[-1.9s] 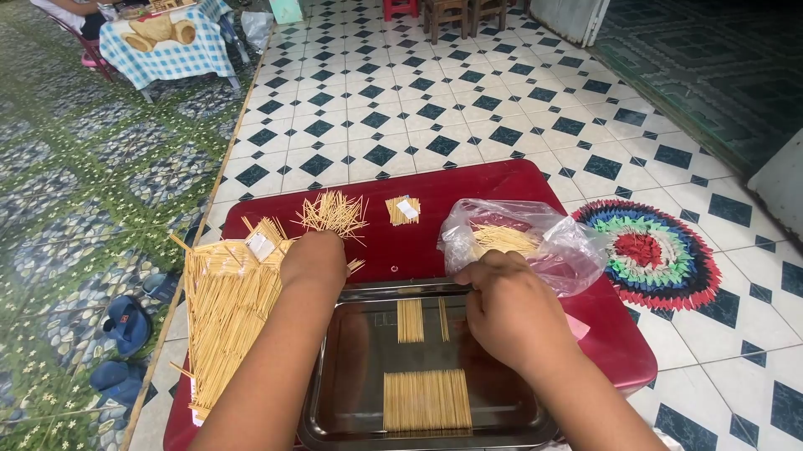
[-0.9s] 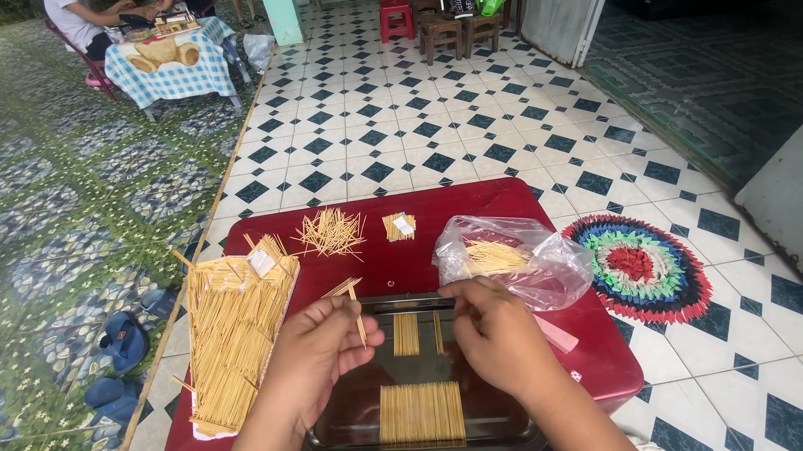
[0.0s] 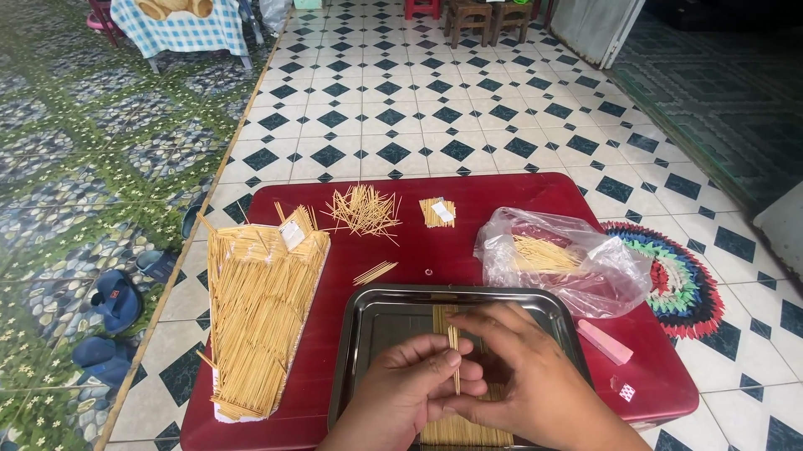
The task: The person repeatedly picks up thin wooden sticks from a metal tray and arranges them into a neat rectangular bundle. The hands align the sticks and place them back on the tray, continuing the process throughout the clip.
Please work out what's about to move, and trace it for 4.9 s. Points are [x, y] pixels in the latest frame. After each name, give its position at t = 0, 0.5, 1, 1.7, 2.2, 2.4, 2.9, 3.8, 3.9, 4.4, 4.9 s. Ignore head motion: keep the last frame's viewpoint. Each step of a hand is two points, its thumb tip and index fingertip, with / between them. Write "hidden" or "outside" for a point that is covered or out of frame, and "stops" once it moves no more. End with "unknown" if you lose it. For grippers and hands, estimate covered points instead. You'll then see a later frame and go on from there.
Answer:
small bunch of wooden toothpicks: [454, 358] [439, 376] [431, 375] [433, 377] [441, 378] [445, 383] [447, 384] [440, 383] [439, 382] [435, 378] [412, 358]
single wooden toothpick: hidden hidden hidden hidden hidden hidden hidden hidden hidden [443, 349] [471, 342]
left hand: [458, 353]/[469, 348] [451, 351]/[465, 347] [437, 339]/[453, 335] [416, 319]/[458, 347] [458, 378]/[478, 346] [465, 380]/[482, 348] [464, 381]/[483, 348] [461, 366]/[477, 351] [459, 367]/[481, 348] [453, 361]/[463, 336] [405, 342]/[422, 335]
right hand: [446, 406]/[452, 321] [446, 419]/[450, 309] outside/[439, 313] [423, 439]/[433, 326] [441, 425]/[447, 315] [460, 421]/[450, 324] [458, 421]/[449, 321] [449, 433]/[440, 337] [449, 427]/[439, 339] [459, 364]/[461, 361] [483, 351]/[483, 362]

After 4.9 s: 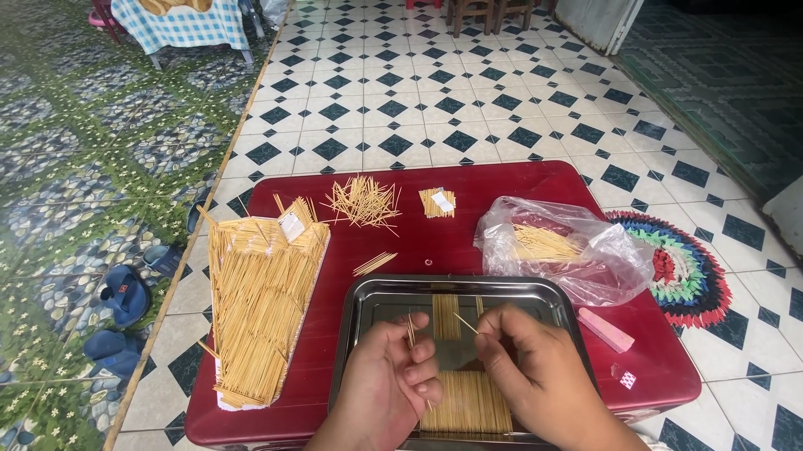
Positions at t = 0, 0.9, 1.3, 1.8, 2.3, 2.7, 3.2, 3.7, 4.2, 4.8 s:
small bunch of wooden toothpicks: [413, 345] [410, 376] [412, 374] hidden hidden hidden hidden hidden hidden hidden
single wooden toothpick: [472, 328] [436, 398] [439, 393] [453, 345] [442, 341] [452, 365] [455, 364] [456, 363] [452, 360] [447, 336]
left hand: [406, 329]/[423, 322] [396, 319]/[405, 314] [396, 320]/[407, 314] [404, 314]/[415, 319] [447, 335]/[441, 352] [465, 365]/[453, 375] [460, 362]/[456, 372] [461, 363]/[459, 371] [457, 357]/[455, 368] [444, 325]/[435, 337]
right hand: [484, 337]/[484, 348] [440, 400]/[452, 407] [446, 394]/[451, 404] [458, 353]/[461, 372] [456, 379]/[452, 323] [452, 414]/[441, 332] [456, 407]/[448, 336] [454, 407]/[449, 334] [454, 403]/[451, 330] [460, 354]/[466, 348]

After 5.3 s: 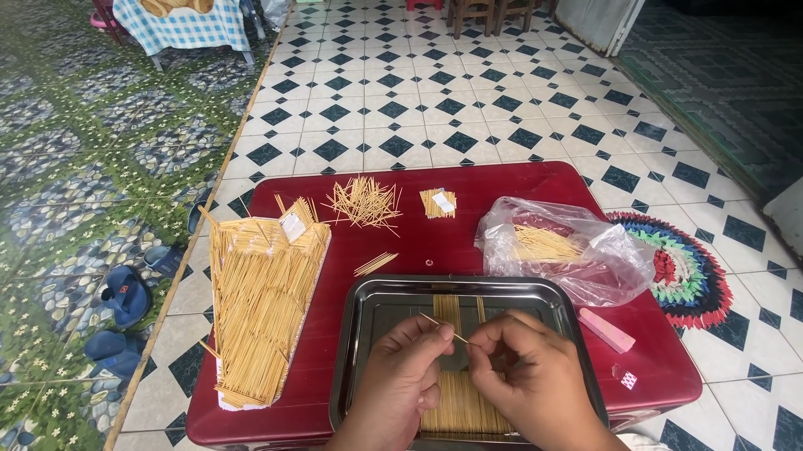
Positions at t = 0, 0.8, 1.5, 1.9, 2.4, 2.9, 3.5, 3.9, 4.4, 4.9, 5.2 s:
single wooden toothpick: [447, 330] [459, 347] [450, 348] [464, 345] [504, 343] [503, 350] [490, 325] [478, 313] stops
left hand: [448, 327]/[442, 339] [453, 346]/[457, 356] [449, 348]/[446, 365] [456, 352]/[464, 361] [440, 335]/[447, 344] [449, 298]/[449, 318] [489, 336]/[492, 338] [479, 312]/[476, 328] [482, 302]/[476, 310] [460, 315]/[457, 301] [458, 329]/[456, 304]
right hand: [473, 351]/[475, 355] [467, 353]/[472, 323] [454, 367]/[452, 336] [470, 345]/[465, 337] [519, 345]/[519, 349] [508, 363]/[527, 363] [501, 346]/[509, 353] [487, 351]/[485, 314] [487, 331]/[498, 322] [479, 325]/[484, 322] [474, 327]/[477, 330]

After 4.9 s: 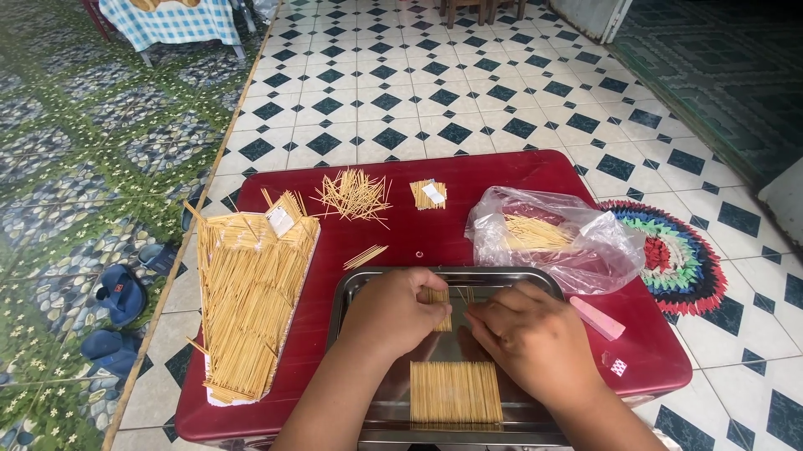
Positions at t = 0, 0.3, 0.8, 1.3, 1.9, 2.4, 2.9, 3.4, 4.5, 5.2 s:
left hand: [448, 305]/[445, 292] [446, 319]/[444, 294] [448, 316]/[448, 290] [447, 317]/[448, 293] [454, 328]/[451, 294] [454, 325]/[451, 295] [448, 322]/[454, 291] [448, 319]/[455, 297] stops
right hand: [467, 315]/[471, 312] [462, 317]/[465, 320] [461, 325]/[466, 327] [459, 330]/[463, 325] [466, 332]/[458, 319] [469, 333]/[454, 315] [471, 334]/[453, 317] [468, 328]/[455, 311] [467, 332]/[457, 318] [465, 320]/[454, 299]

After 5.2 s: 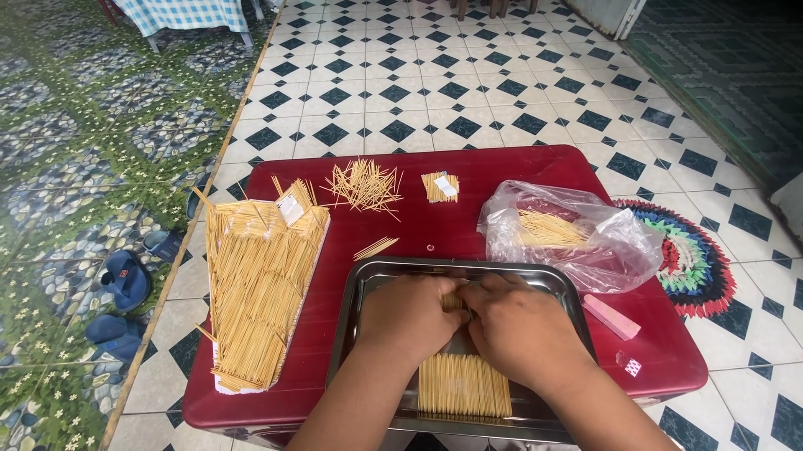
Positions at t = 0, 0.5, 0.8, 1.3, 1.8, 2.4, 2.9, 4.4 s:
left hand: [463, 311]/[463, 286] [462, 312]/[460, 293] [462, 314]/[459, 295] [462, 313]/[463, 284] [455, 313]/[461, 285] [460, 314]/[460, 292] [465, 313]/[461, 288] [485, 317]/[477, 287]
right hand: [475, 316]/[464, 294] [479, 313]/[467, 296] [479, 314]/[470, 295] [480, 319]/[466, 300] [478, 319]/[470, 293] [479, 319]/[471, 293] [480, 315]/[473, 300] [511, 318]/[494, 296]

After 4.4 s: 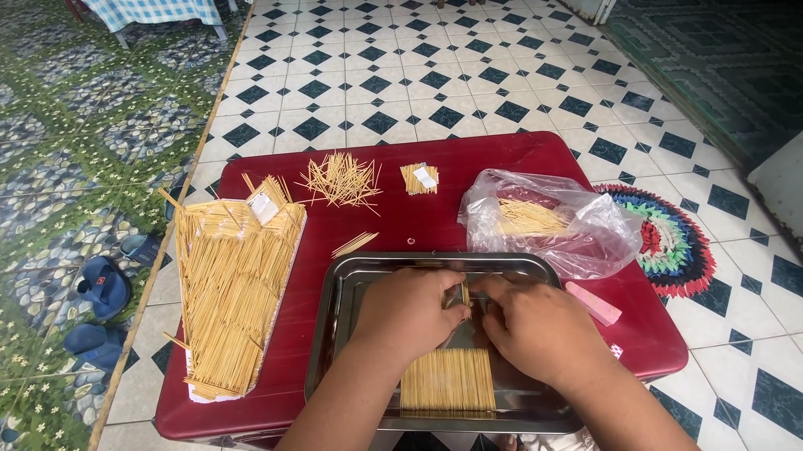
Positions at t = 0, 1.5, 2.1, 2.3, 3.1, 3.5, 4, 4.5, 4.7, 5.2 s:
left hand: [467, 309]/[458, 278] [471, 308]/[463, 276] [470, 308]/[466, 276] [470, 308]/[464, 278] [432, 306]/[439, 299] [427, 308]/[420, 328] [432, 298]/[417, 330] [434, 300]/[427, 320] [455, 306]/[456, 275] [464, 310]/[462, 282]
right hand: [493, 309]/[476, 287] [489, 318]/[472, 309] [487, 324]/[465, 306] [482, 323]/[466, 306] [479, 325]/[478, 323] [475, 323]/[471, 315] [476, 324]/[466, 309] [474, 322]/[464, 308] [474, 322]/[473, 318] [482, 313]/[469, 311]

